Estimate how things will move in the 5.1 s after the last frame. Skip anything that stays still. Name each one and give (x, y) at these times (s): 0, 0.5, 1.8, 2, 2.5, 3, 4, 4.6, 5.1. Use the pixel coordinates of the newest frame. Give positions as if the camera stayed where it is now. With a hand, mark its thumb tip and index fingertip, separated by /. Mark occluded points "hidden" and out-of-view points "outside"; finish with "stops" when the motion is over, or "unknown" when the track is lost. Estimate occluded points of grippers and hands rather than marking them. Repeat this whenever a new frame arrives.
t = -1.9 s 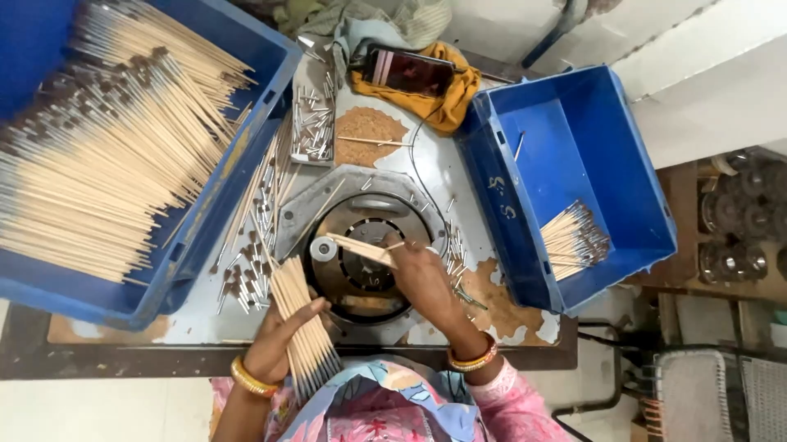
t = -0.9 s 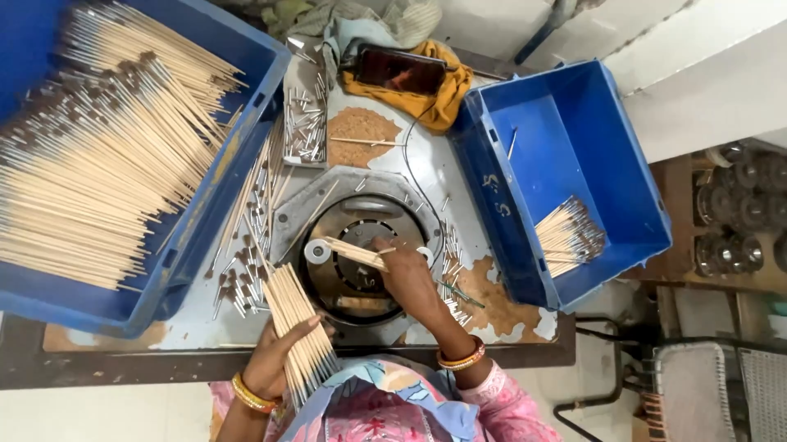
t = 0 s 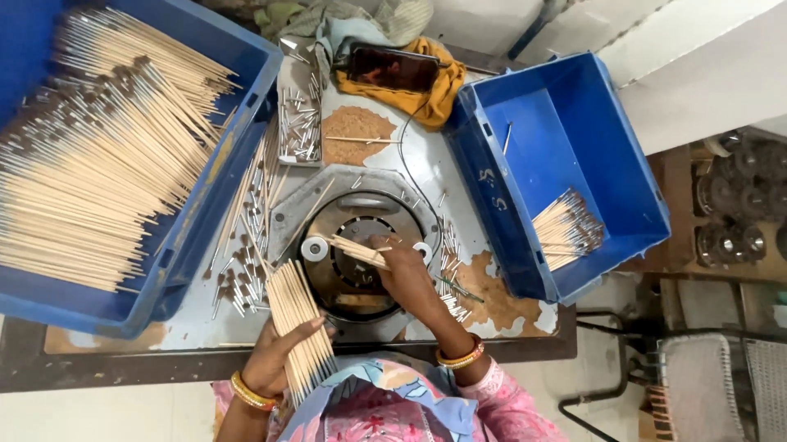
small bundle of wooden paintbrushes: (369, 255) (368, 254) (356, 283) (390, 274) (378, 262) (377, 256) (370, 254) (381, 250) (358, 282)
left hand: (316, 325)/(316, 312) (312, 308)/(312, 296) (329, 325)/(323, 301) (328, 317)/(325, 301) (312, 326)/(314, 317) (313, 313)/(309, 301) (309, 317)/(311, 306) (323, 312)/(325, 303) (330, 324)/(326, 306)
right hand: (378, 261)/(367, 241) (391, 259)/(382, 240) (350, 299)/(351, 270) (395, 295)/(394, 269) (380, 269)/(377, 258) (399, 263)/(388, 240) (386, 258)/(375, 241) (402, 265)/(391, 234) (359, 298)/(358, 267)

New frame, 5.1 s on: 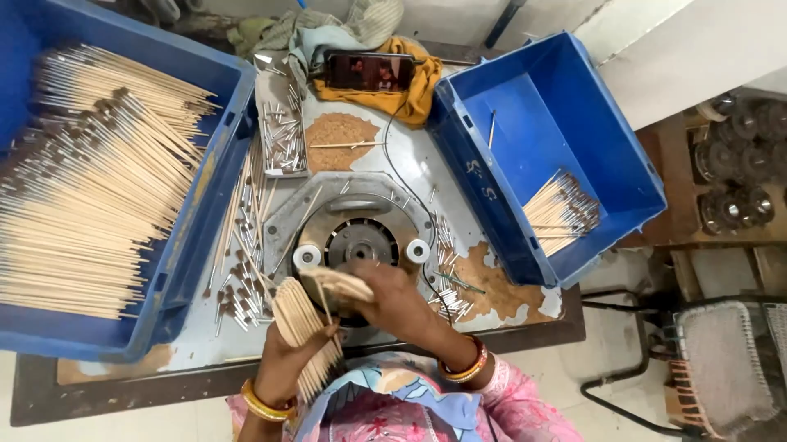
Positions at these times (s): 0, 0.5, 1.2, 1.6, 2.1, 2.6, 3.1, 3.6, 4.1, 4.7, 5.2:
bundle of wooden paintbrushes: (304, 331) (298, 337) (301, 333) (300, 337) (306, 340) (306, 330) (295, 335) (317, 326) (324, 334) (24, 237) (51, 268)
small bundle of wooden paintbrushes: (348, 286) (362, 256) (366, 258) (363, 265) (366, 259) (341, 315) (359, 259) (379, 265) (373, 274) (391, 301) (359, 324)
left hand: (327, 330)/(322, 312) (307, 323)/(312, 311) (317, 321)/(316, 313) (322, 330)/(321, 315) (313, 324)/(316, 315) (334, 334)/(331, 317) (316, 331)/(314, 321) (335, 325)/(334, 310) (345, 340)/(339, 322) (81, 254)/(66, 250) (105, 277)/(108, 246)
right hand: (351, 302)/(346, 272) (375, 259)/(369, 242) (388, 262)/(374, 241) (373, 275)/(365, 247) (383, 262)/(372, 240) (351, 332)/(350, 314) (378, 259)/(369, 243) (364, 286)/(379, 295) (358, 298)/(370, 300) (374, 303)/(373, 298) (360, 366)/(358, 345)

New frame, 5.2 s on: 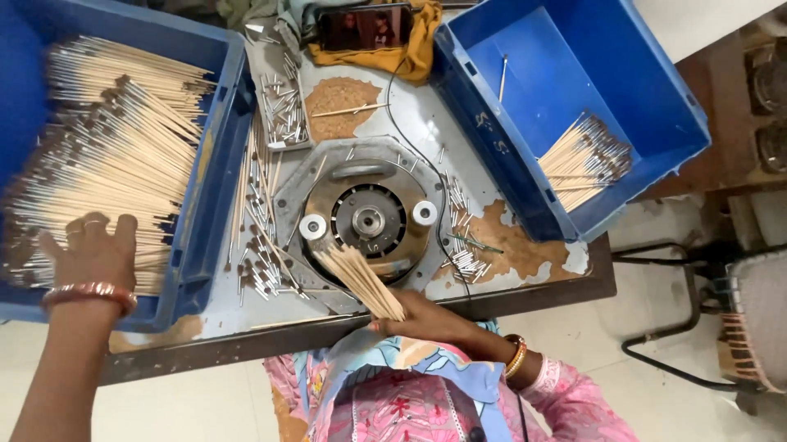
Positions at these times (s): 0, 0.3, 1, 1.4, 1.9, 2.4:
bundle of wooden paintbrushes: (89, 252) (107, 270) stops
small bundle of wooden paintbrushes: (371, 289) (344, 306) (369, 300) (374, 292) (380, 303) (388, 317)
left hand: (131, 256)/(130, 227) (332, 318)/(330, 263) (380, 302)/(383, 280) (387, 312)/(394, 299) (385, 327)/(391, 303) (392, 345)/(395, 320)
right hand: (374, 328)/(372, 309) (362, 314)/(342, 281) (340, 270)/(329, 256) (376, 306)/(371, 284) (389, 312)/(383, 296) (390, 326)/(386, 309)

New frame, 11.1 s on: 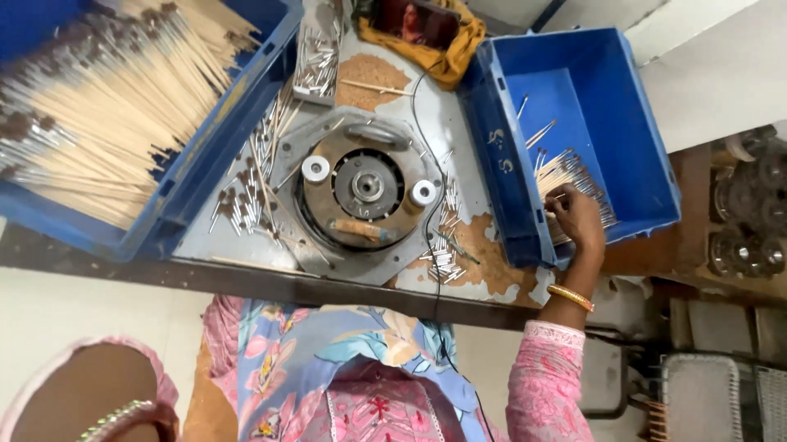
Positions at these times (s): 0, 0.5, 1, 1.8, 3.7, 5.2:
thick bundle of wooden paintbrushes: hidden hidden hidden (95, 163) hidden (273, 249)
few wooden paintbrushes: hidden hidden hidden hidden (567, 175) (404, 162)
right hand: (550, 200)/(552, 198) (551, 200)/(553, 199) (550, 195)/(553, 191) (550, 203)/(556, 202) (549, 171)/(556, 164) (408, 164)/(404, 161)

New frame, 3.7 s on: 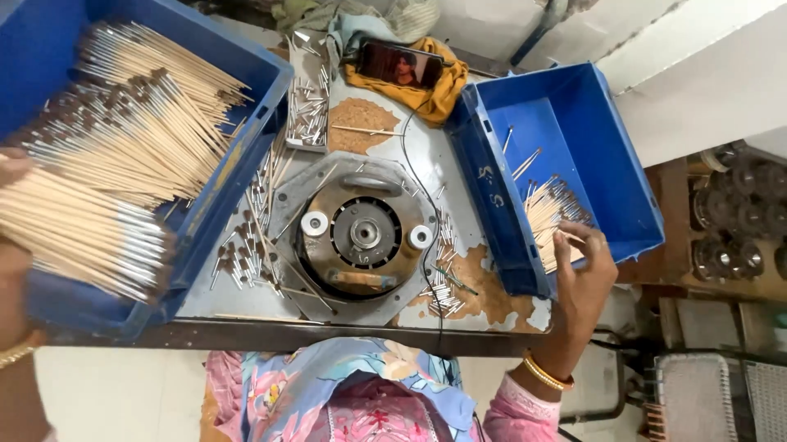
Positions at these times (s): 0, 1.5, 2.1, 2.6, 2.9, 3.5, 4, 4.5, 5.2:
thick bundle of wooden paintbrushes: hidden (287, 319) (306, 304) (292, 320) (305, 302) (296, 317) (304, 305) (306, 304) (299, 316)
few wooden paintbrushes: (571, 237) (413, 230) (335, 273) (368, 222) (339, 264) (372, 227) (387, 220) (350, 257) (378, 233)
right hand: (553, 233)/(559, 226) (417, 233)/(412, 229) (349, 276)/(351, 261) (384, 235)/(377, 224) (363, 268)/(363, 263) (380, 238)/(378, 231) (410, 239)/(407, 230) (369, 269)/(363, 260) (377, 245)/(375, 238)

